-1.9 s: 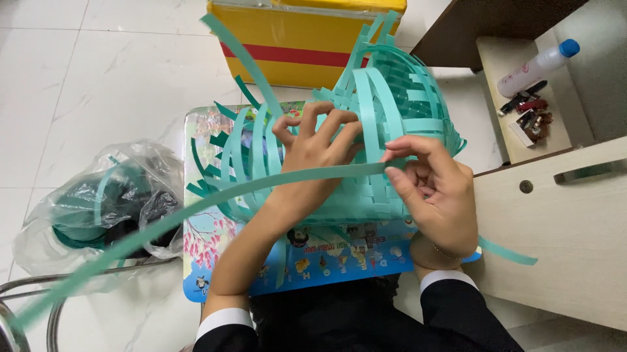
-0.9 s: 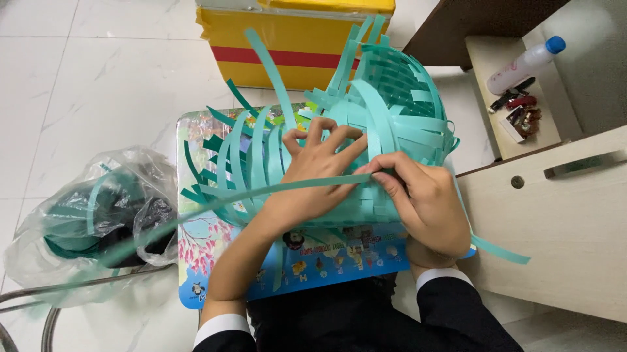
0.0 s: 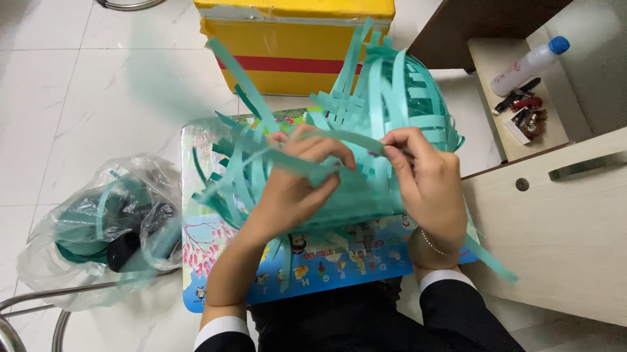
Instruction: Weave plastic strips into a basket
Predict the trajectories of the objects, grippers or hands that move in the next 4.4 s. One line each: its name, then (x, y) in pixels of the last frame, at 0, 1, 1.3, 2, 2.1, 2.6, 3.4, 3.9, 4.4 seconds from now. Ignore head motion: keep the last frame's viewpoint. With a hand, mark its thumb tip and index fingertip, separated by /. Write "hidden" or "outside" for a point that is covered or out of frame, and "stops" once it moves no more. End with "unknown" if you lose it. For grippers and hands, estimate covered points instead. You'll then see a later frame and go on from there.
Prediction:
teal woven plastic-strip basket: (348, 161) (342, 160) (340, 156) (338, 155) (336, 153) (346, 156) (349, 157) (356, 152) (363, 154)
left hand: (335, 172)/(351, 169) (348, 152)/(360, 145) (346, 162)/(353, 186) (337, 195)/(339, 206) (337, 190)/(340, 207) (335, 174)/(340, 161) (351, 156)/(347, 135) (366, 159)/(360, 151) (374, 177)/(374, 183)
right hand: (391, 146)/(385, 149) (384, 156)/(371, 149) (361, 171)/(349, 150) (348, 180)/(345, 173) (349, 185)/(351, 186) (375, 158)/(381, 149) (378, 156)/(383, 154) (388, 154)/(392, 149) (384, 147)/(398, 140)

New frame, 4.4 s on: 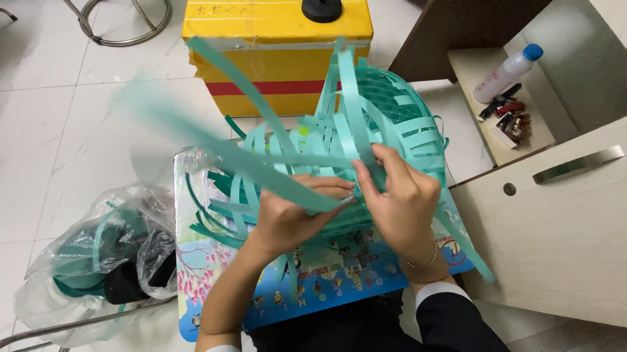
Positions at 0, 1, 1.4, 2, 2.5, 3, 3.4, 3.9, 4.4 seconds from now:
teal woven plastic-strip basket: (338, 171) (330, 172) (320, 176) (328, 171) (336, 169) (347, 168) (344, 167) (331, 165) (334, 166)
left hand: (349, 193)/(349, 199) (329, 175)/(329, 180) (325, 205)/(318, 174) (313, 192)/(309, 199) (328, 173)/(321, 166) (340, 199)/(347, 202) (326, 178)/(328, 173) (313, 167)/(310, 159) (319, 177)/(331, 175)
right hand: (359, 163)/(370, 156) (326, 205)/(314, 205) (306, 205)/(306, 200) (324, 180)/(309, 176) (341, 165)/(331, 155) (341, 160)/(336, 159) (344, 166)/(335, 172) (337, 172)/(324, 165) (321, 190)/(326, 202)

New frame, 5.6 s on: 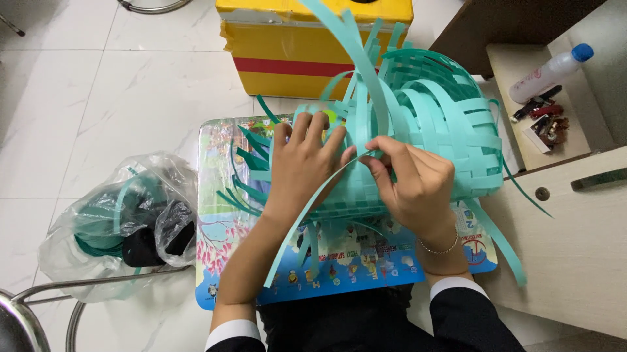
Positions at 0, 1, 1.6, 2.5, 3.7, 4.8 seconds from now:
teal woven plastic-strip basket: (377, 149) (400, 145) (387, 142) (391, 140) (379, 138) (385, 140)
left hand: (352, 142)/(337, 134) (380, 180)/(402, 179) (356, 141)/(353, 140) (340, 121)/(340, 122) (312, 123)/(319, 113) (329, 163)/(330, 164)
right hand: (364, 153)/(367, 144) (380, 145)/(375, 139) (471, 120)/(448, 114) (481, 87)/(469, 114) (478, 117)/(435, 123) (451, 134)/(471, 111)

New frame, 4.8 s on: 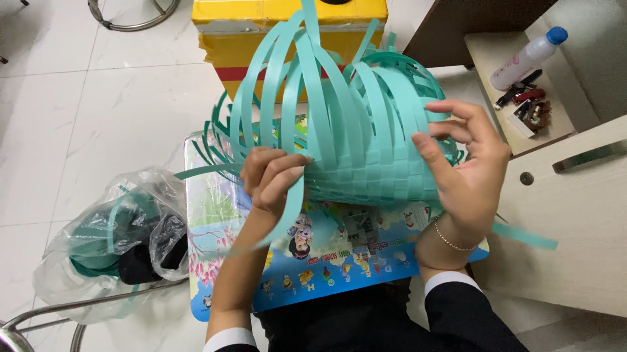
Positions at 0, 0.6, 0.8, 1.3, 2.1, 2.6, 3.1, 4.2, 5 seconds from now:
teal woven plastic-strip basket: (351, 142) (346, 141) (342, 143) (347, 141) (347, 139) (349, 140) (347, 144) (372, 160) (366, 162)
left hand: (299, 168)/(300, 169) (274, 154)/(281, 153) (273, 154)/(283, 152) (288, 187)/(291, 191) (290, 191)/(293, 192) (281, 164)/(290, 157) (302, 180)/(302, 180) (330, 191)/(329, 189) (323, 177)/(332, 168)
right hand: (413, 131)/(430, 106) (422, 123)/(459, 98) (422, 127)/(440, 118) (391, 165)/(383, 151) (410, 193)/(389, 154) (419, 136)/(407, 140) (382, 174)/(368, 149) (413, 213)/(416, 190) (408, 169)/(399, 156)

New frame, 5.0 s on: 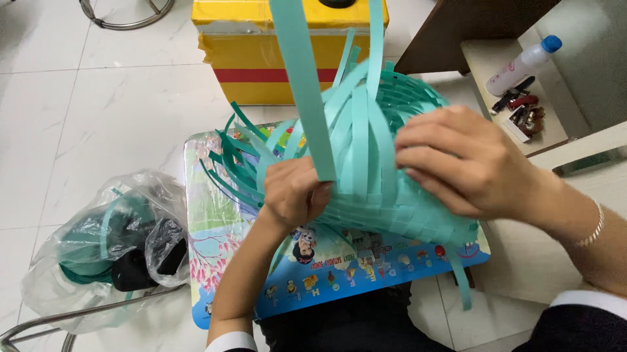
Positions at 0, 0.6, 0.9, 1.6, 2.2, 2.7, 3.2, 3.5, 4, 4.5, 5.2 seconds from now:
teal woven plastic-strip basket: (364, 166) (364, 165) (366, 171) (371, 170) (365, 168) (361, 166) (364, 163) (365, 162) (361, 164) (348, 159) (357, 164)
left hand: (321, 181)/(330, 171) (325, 184)/(328, 171) (327, 181)/(329, 170) (332, 189)/(338, 178) (328, 183)/(333, 173) (335, 189)/(334, 175) (352, 192)/(348, 177) (352, 183)/(345, 172) (341, 153)/(340, 139) (319, 158)/(322, 118) (336, 189)/(329, 130)
right hand: (406, 173)/(397, 160) (358, 183)/(348, 164) (383, 194)/(379, 179) (429, 167)/(408, 169) (427, 158)/(403, 157) (388, 188)/(356, 174) (379, 203)/(375, 193) (372, 202)/(373, 182) (347, 194)/(336, 189) (352, 168)/(333, 171) (352, 226)/(325, 229)

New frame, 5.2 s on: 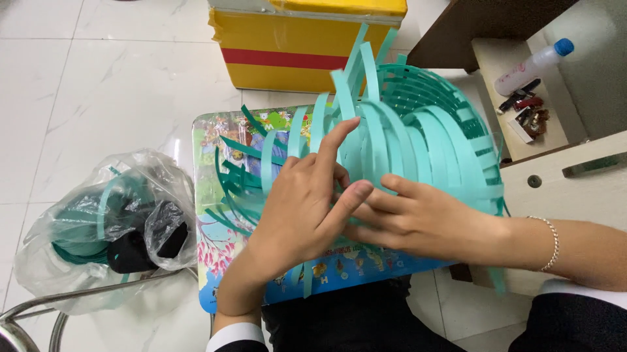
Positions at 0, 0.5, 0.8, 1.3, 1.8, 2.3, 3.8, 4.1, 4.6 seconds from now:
teal woven plastic-strip basket: (382, 158) (384, 162) (390, 163) (393, 164) (396, 161) (398, 156) (397, 152) (389, 150) (392, 150)
left hand: (366, 182)/(357, 121) (396, 211)/(388, 152) (346, 230)/(338, 236) (356, 173)/(356, 156) (371, 154)/(360, 148) (377, 182)/(381, 178) (337, 142)/(335, 91) (335, 155)/(330, 87) (370, 192)/(369, 158)
right hand: (368, 220)/(341, 223) (378, 210)/(360, 205) (370, 196)/(363, 179) (383, 187)/(378, 172) (389, 185)/(381, 162) (395, 168)/(383, 142) (363, 165)/(354, 148) (346, 160)/(330, 128) (341, 166)/(331, 140)

